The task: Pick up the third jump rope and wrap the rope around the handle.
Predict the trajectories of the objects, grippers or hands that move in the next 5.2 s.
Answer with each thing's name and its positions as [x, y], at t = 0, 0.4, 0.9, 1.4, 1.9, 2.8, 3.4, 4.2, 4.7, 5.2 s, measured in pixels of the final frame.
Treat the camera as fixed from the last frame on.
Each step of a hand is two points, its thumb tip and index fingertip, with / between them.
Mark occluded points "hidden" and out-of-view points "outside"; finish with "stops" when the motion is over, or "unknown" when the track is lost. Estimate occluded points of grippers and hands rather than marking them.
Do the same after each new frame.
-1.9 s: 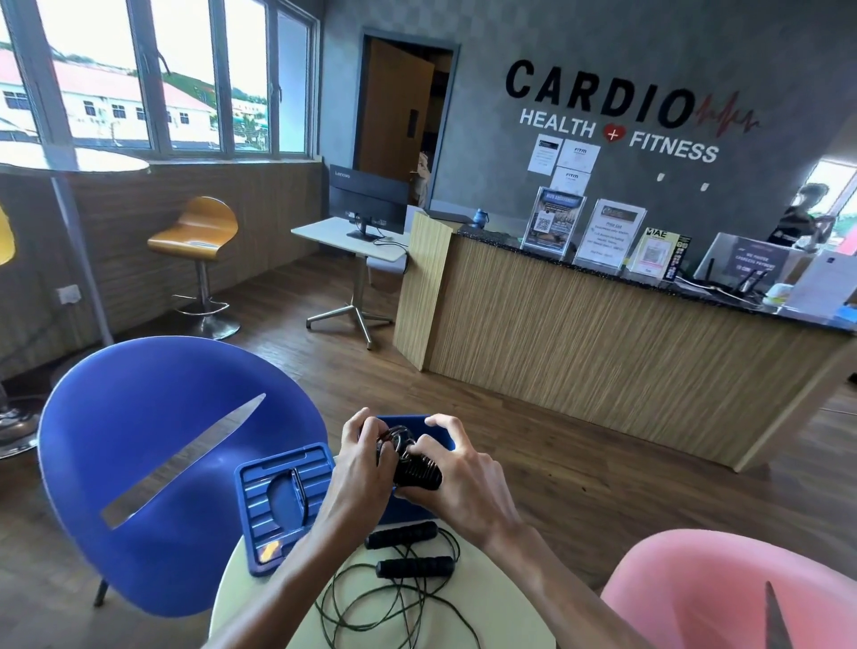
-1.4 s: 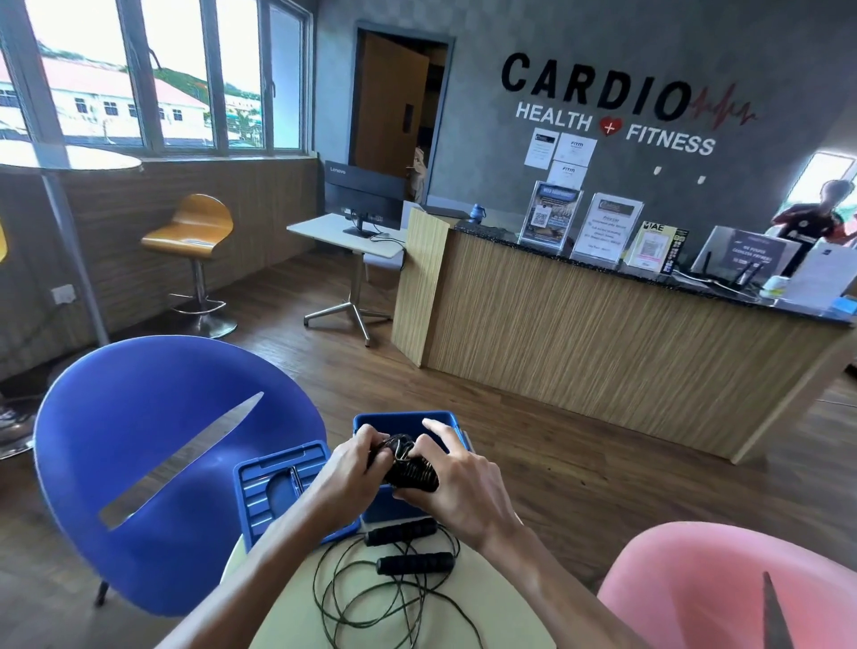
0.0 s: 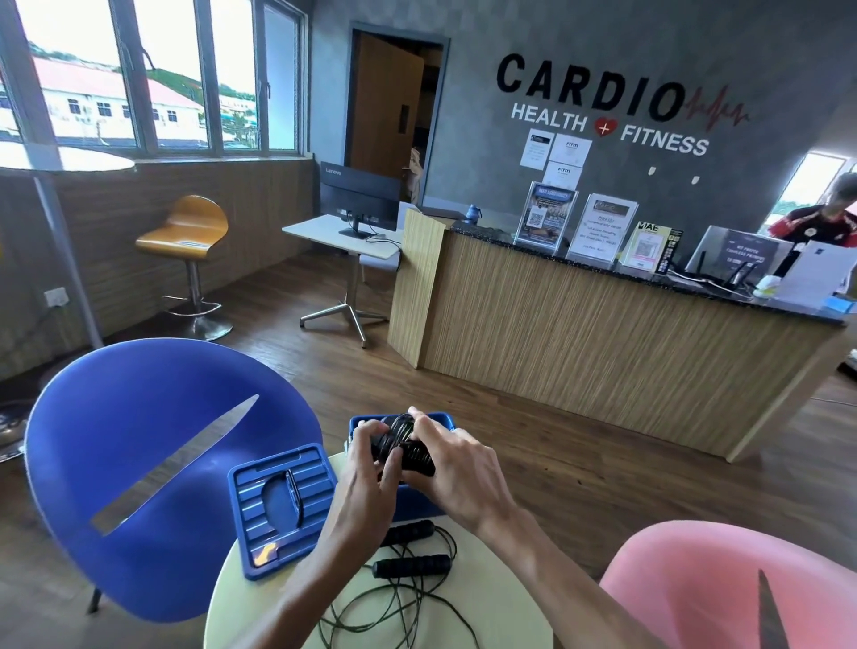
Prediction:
black coiled jump rope: [406, 448] [417, 449] [413, 459] [407, 452] [410, 464] [430, 447] [423, 454] [433, 448] [429, 460] [422, 465]
left hand: [400, 447]/[398, 434] [405, 446]/[413, 430] [415, 467]/[404, 463] [400, 496]/[398, 428] [404, 476]/[409, 442] [422, 465]/[427, 428] [411, 479]/[414, 446] [427, 462]/[426, 436] [410, 480]/[414, 456] [400, 476]/[413, 435]
right hand: [392, 473]/[409, 420] [396, 470]/[411, 415] [395, 479]/[424, 460] [392, 484]/[416, 442] [408, 485]/[429, 457] [424, 461]/[441, 438] [420, 465]/[432, 435] [431, 460]/[448, 442] [436, 461]/[449, 448] [428, 474]/[433, 451]

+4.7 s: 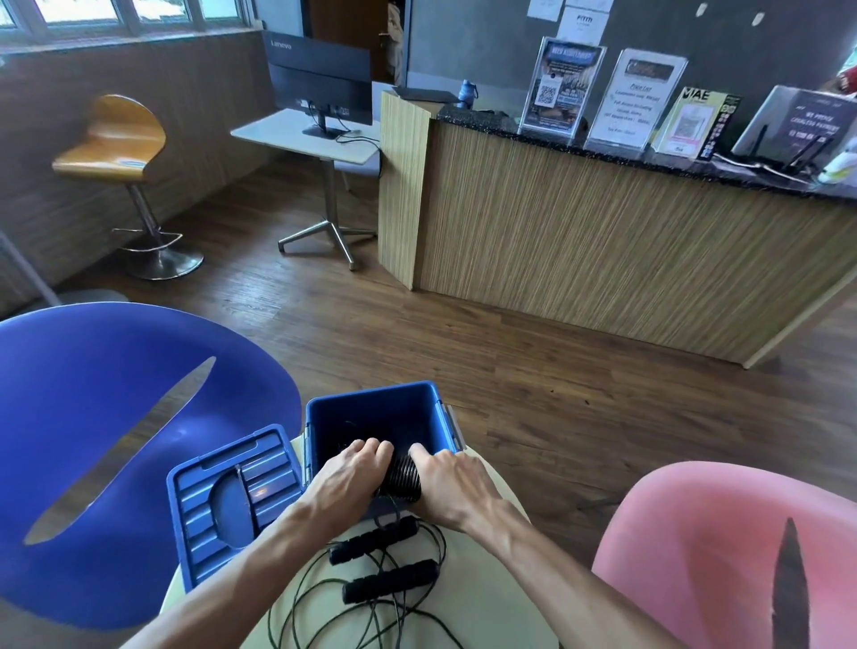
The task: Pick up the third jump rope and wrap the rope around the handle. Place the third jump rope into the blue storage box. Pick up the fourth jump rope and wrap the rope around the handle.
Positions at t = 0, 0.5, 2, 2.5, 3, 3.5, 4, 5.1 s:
black coiled jump rope: [399, 476] [393, 476] [379, 461] stops
black jump rope with foam handles: [383, 567] [383, 567] [383, 567] [389, 569] [403, 592] [419, 607] outside [416, 617]
left hand: [375, 504]/[377, 475] [364, 494]/[378, 438] [355, 433]/[348, 419] [379, 585]/[366, 533] [407, 628]/[383, 591] outside/[410, 644] outside/[435, 612] [399, 618]/[401, 592]
right hand: [406, 485]/[422, 466] [398, 497]/[405, 460] [384, 442]/[394, 422] [410, 585]/[403, 548] [401, 582]/[424, 575] [408, 624]/[430, 603] outside outside/[435, 611]

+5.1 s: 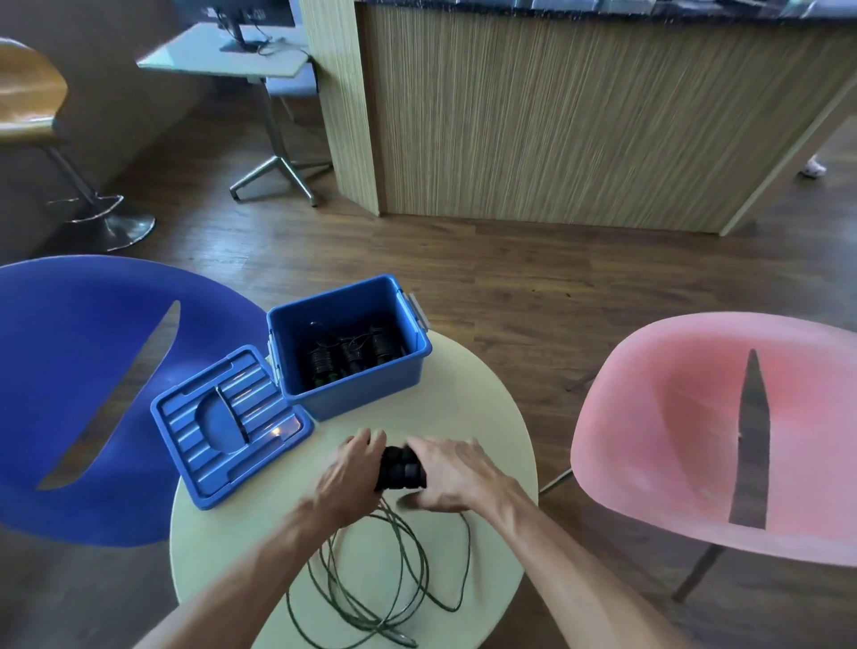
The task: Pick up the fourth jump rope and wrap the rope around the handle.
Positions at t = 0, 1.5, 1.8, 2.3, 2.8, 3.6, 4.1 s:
black jump rope with foam handles: [400, 470] [98, 131] [121, 131] [79, 98] [21, 98] [165, 358] [146, 264]
left hand: [380, 467]/[379, 448] [39, 193]/[0, 145] [29, 246]/[75, 264] [171, 234]/[193, 269] [153, 234]/[191, 258] [166, 260]/[53, 290] [151, 317]/[238, 347]
right hand: [404, 490]/[412, 456] [186, 155]/[179, 115] [216, 165]/[208, 131] [56, 182]/[204, 160] [131, 184]/[146, 165] [264, 325]/[222, 229] [219, 291]/[194, 188]

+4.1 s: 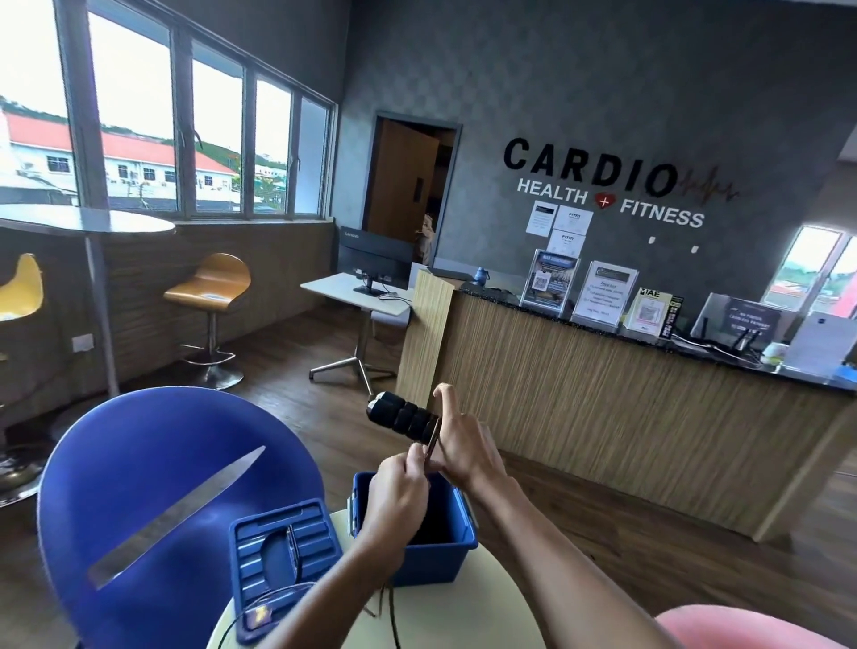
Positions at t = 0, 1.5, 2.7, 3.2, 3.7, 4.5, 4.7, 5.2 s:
black jump rope with foam handles: [410, 420] [376, 504] [412, 437] [434, 437] [430, 435] [387, 474] [390, 507] [433, 459]
left hand: [417, 443]/[439, 469] [385, 479]/[378, 488] [430, 450]/[435, 501] [442, 473]/[452, 506] [437, 486]/[432, 527] [401, 492]/[399, 511] [410, 469]/[395, 464] [422, 468]/[425, 462]
right hand: [421, 442]/[433, 395] [396, 534]/[373, 455] [418, 455]/[428, 402] [433, 460]/[459, 445] [431, 464]/[455, 446] [392, 534]/[404, 491] [387, 562]/[409, 516] [417, 484]/[419, 424]

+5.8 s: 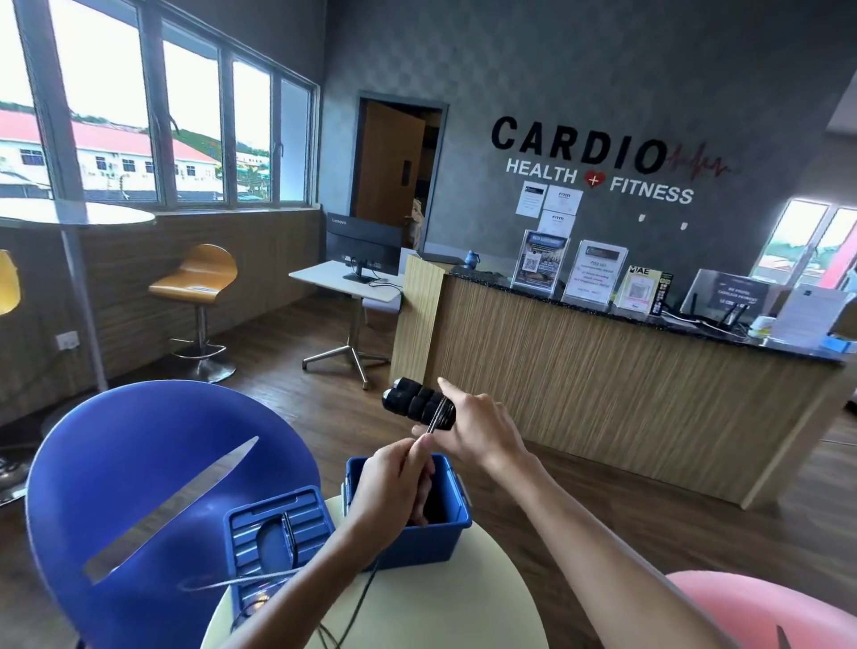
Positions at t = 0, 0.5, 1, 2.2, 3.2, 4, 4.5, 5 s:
black jump rope with foam handles: [424, 405] [429, 424] [414, 425] [369, 447] [405, 398] [407, 418] [377, 435] [373, 479]
left hand: [430, 435]/[429, 476] [424, 455]/[440, 486] [435, 440]/[442, 472] [363, 475]/[364, 487] [412, 420]/[417, 470] [399, 452]/[406, 482] [366, 481]/[360, 490] [369, 428]/[358, 432]
right hand: [415, 431]/[442, 378] [435, 446]/[454, 432] [431, 443]/[444, 432] [367, 495]/[375, 457] [401, 417]/[409, 358] [401, 441]/[427, 423] [371, 480]/[378, 445] [374, 514]/[384, 464]

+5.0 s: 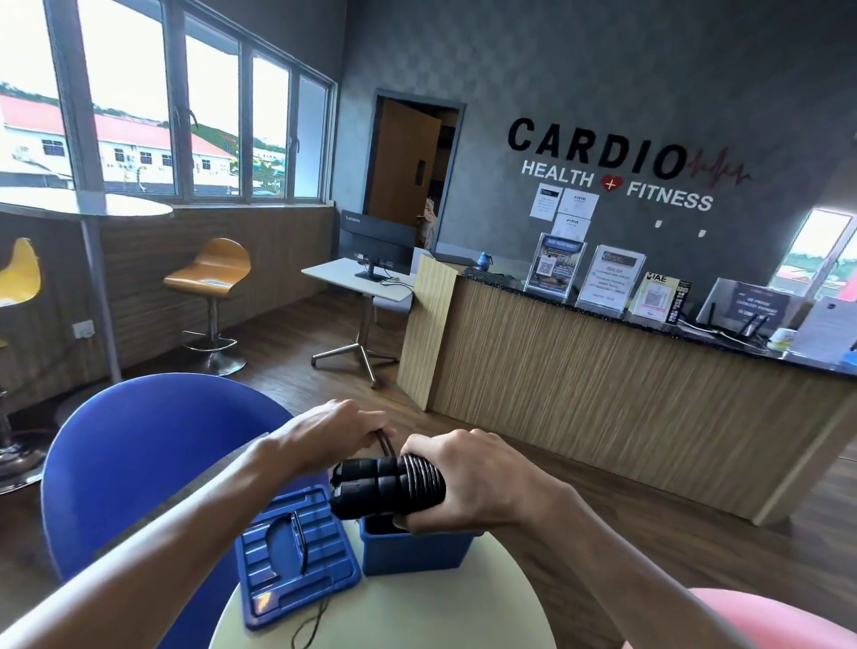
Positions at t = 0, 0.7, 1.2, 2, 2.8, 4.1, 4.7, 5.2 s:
black jump rope with foam handles: [395, 486] [413, 443] [401, 413] [403, 420] [375, 496] [410, 426] [401, 440] [386, 476]
left hand: [391, 432]/[379, 436] [378, 446]/[391, 437] [404, 439]/[406, 472] [404, 434]/[410, 475] [368, 465]/[356, 466] [401, 412]/[405, 459] [396, 429]/[396, 460] [390, 423]/[388, 453]
right hand: [399, 524]/[408, 472] [401, 467]/[396, 409] [390, 437]/[404, 376] [394, 438]/[417, 401] [369, 539]/[373, 482] [397, 439]/[414, 386] [385, 464]/[406, 416] [369, 492]/[395, 450]

